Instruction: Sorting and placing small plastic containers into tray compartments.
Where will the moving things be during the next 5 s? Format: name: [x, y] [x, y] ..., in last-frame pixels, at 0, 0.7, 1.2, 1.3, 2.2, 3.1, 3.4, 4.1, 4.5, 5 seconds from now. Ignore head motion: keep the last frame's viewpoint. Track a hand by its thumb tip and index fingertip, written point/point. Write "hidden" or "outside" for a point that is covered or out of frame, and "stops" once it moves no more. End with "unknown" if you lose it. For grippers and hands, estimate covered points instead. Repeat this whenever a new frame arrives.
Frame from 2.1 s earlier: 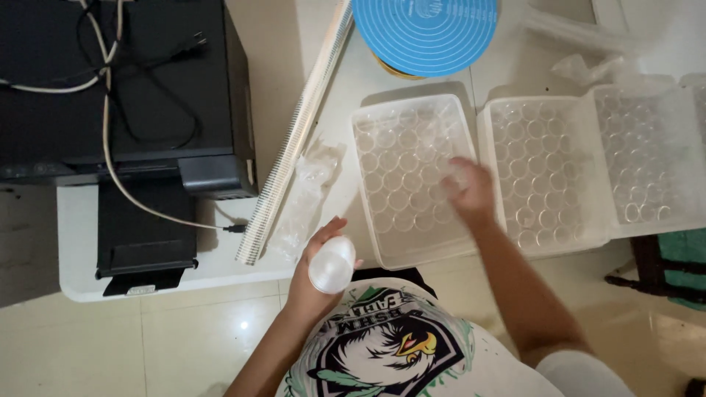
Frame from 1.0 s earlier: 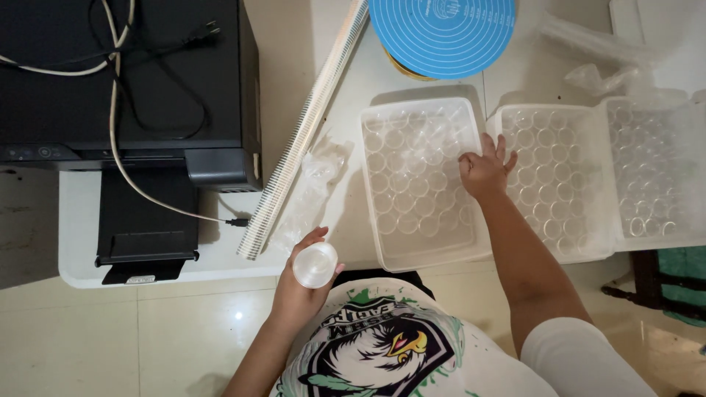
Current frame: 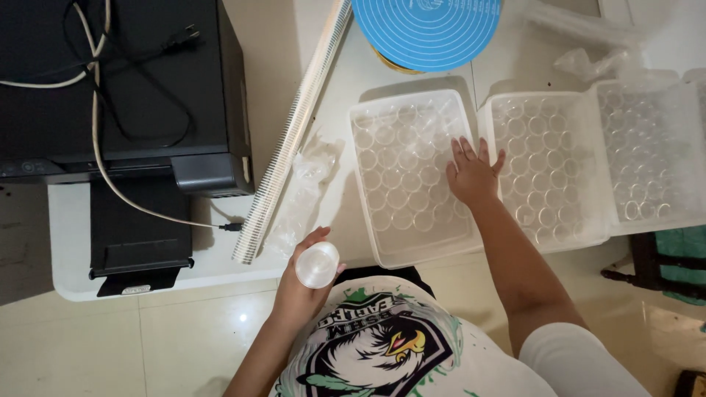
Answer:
stack of small clear plastic cups: [318, 265] [317, 265] [316, 263] [316, 264] [361, 269] [345, 266] [339, 267] [338, 263] [343, 264] [365, 271]
small clear plastic cup: [457, 163] [455, 173] [457, 179] [457, 179] hidden hidden hidden hidden hidden hidden
left hand: [344, 267]/[324, 238] [343, 266]/[322, 237] [343, 265]/[324, 237] [343, 265]/[322, 235] [381, 274]/[373, 236] [366, 266]/[350, 235] [359, 268]/[346, 237] [358, 266]/[344, 236] [363, 268]/[349, 234] [377, 272]/[371, 234]
right hand: [452, 164]/[456, 140] [452, 171]/[456, 148] [455, 180]/[459, 159] [454, 180]/[459, 158] [370, 272]/[364, 242] [392, 254]/[391, 227] [388, 252]/[386, 226] [390, 254]/[387, 234] [385, 256]/[386, 236] [366, 272]/[362, 247]

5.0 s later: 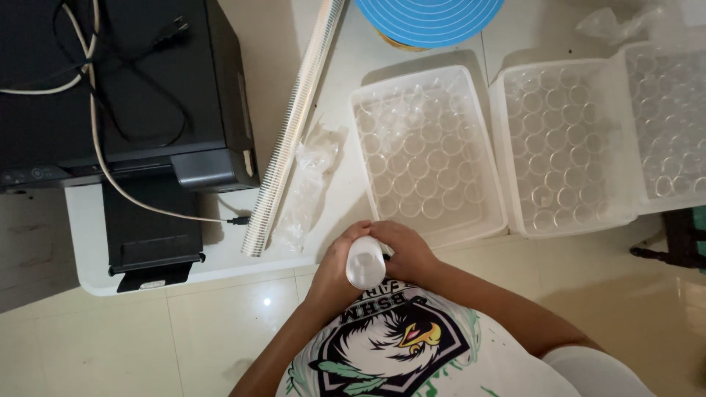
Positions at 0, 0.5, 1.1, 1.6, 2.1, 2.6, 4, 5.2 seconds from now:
stack of small clear plastic cups: [365, 261] [368, 259] [377, 263] [373, 263] [344, 258] [339, 257] [356, 259] [344, 254]
small clear plastic cup: hidden hidden hidden hidden hidden hidden [390, 246] [439, 226]
left hand: [378, 262]/[371, 224] [378, 265]/[363, 228] [383, 269]/[373, 232] [379, 268]/[373, 236] [362, 263]/[346, 230] [357, 261]/[341, 230] [380, 263]/[366, 227] [369, 257]/[356, 225]
right hand: [370, 261]/[364, 236] [372, 255]/[368, 233] [376, 258]/[374, 238] [382, 263]/[376, 233] [417, 243]/[414, 218] [420, 238]/[423, 232] [376, 263]/[369, 230] [430, 239]/[441, 212]

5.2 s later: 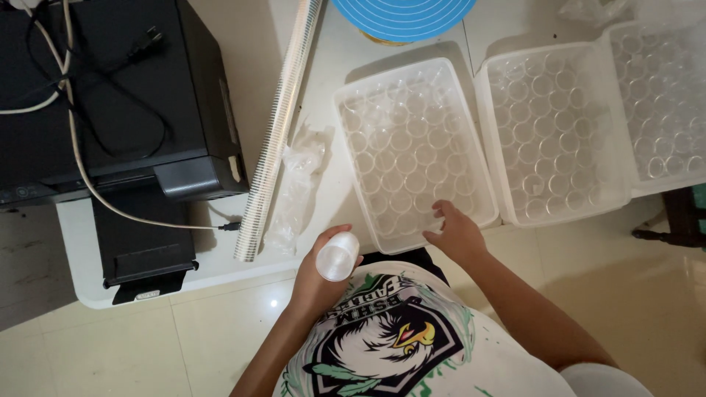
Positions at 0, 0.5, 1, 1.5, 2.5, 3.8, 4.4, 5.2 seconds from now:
stack of small clear plastic cups: [338, 257] [339, 258] [376, 258] [354, 259] [353, 254] [370, 257] [369, 258] [344, 255]
small clear plastic cup: hidden hidden hidden [437, 226] [447, 213] stops
small clear plastic cup: hidden hidden hidden hidden hidden hidden [403, 249] [492, 217]
left hand: [362, 259]/[348, 227] [361, 261]/[347, 229] [379, 272]/[371, 230] [373, 268]/[364, 230] [363, 267]/[358, 225] [386, 262]/[374, 224] [389, 268]/[385, 243] [369, 265]/[364, 243]
right hand: [425, 237]/[435, 209] [423, 236]/[435, 204] [371, 268]/[367, 242] [427, 238]/[425, 209] [443, 227]/[452, 205] [383, 260]/[382, 230] [389, 262]/[376, 240] [476, 228]/[485, 201]

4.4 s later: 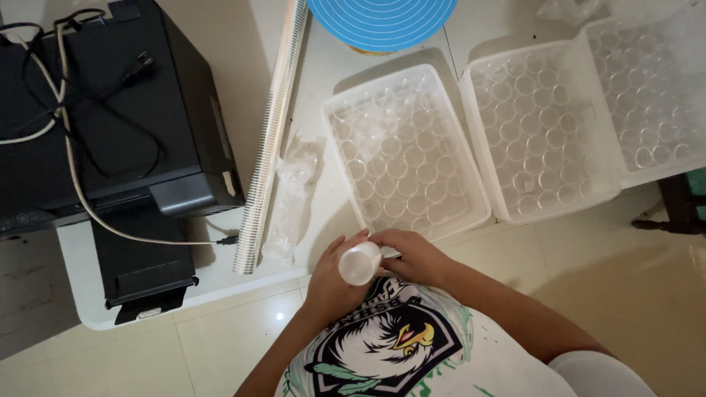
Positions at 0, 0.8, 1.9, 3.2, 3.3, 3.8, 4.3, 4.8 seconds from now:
stack of small clear plastic cups: [360, 264] [335, 262] [333, 263] [356, 267] [357, 268] [364, 264] [331, 263] [322, 256]
small clear plastic cup: [388, 253] [477, 216] [457, 223] [452, 208] [452, 208] [452, 208] hidden hidden
small clear plastic cup: hidden hidden hidden hidden hidden hidden [445, 225] [479, 203]
left hand: [380, 272]/[374, 248] [360, 270]/[354, 248] [354, 273]/[349, 259] [377, 277]/[364, 238] [378, 277]/[365, 237] [381, 275]/[366, 234] [356, 272]/[346, 239] [345, 262]/[334, 231]
right hand: [381, 266]/[367, 245] [465, 227]/[472, 200] [449, 229]/[453, 226] [370, 279]/[363, 251] [372, 278]/[366, 249] [374, 273]/[368, 239] [434, 235]/[434, 211] [473, 216]/[474, 215]

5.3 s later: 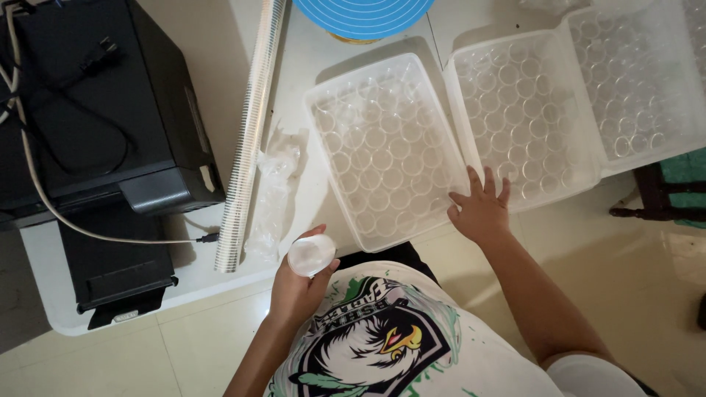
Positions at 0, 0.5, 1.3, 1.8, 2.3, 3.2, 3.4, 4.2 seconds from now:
stack of small clear plastic cups: [311, 255] [309, 255] [299, 260] [297, 261] [299, 259] [301, 257] [300, 257] [306, 255]
left hand: [336, 259]/[323, 229] [332, 261]/[318, 231] [321, 264]/[310, 240] [319, 265]/[308, 242] [321, 265]/[308, 239] [322, 263]/[306, 235] [321, 262]/[307, 234] [327, 260]/[312, 231]
right hand: [455, 208]/[452, 197] [453, 201]/[452, 194] [379, 243]/[383, 237] [390, 229]/[391, 224] [398, 213]/[400, 211] [391, 212]/[387, 205] [407, 217]/[405, 208] [429, 204]/[428, 198]

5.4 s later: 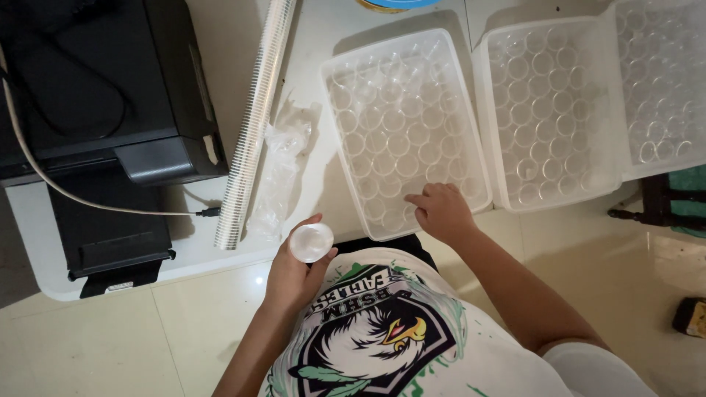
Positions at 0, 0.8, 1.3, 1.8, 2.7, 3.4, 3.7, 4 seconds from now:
stack of small clear plastic cups: [311, 243] [310, 242] [311, 242] [346, 244] [314, 242] [297, 248] stops
small clear plastic cup: hidden hidden hidden [374, 236] [428, 210] [435, 180] stops
left hand: [332, 250]/[319, 217] [331, 250]/[318, 218] [332, 249]/[318, 218] [367, 253]/[348, 215] [342, 249]/[324, 218] [322, 253]/[304, 228] stops
right hand: [422, 209]/[409, 200] [435, 182]/[438, 181] [462, 173]/[464, 169] [361, 256]/[356, 221] [419, 220]/[417, 195] [434, 196]/[429, 188] stops

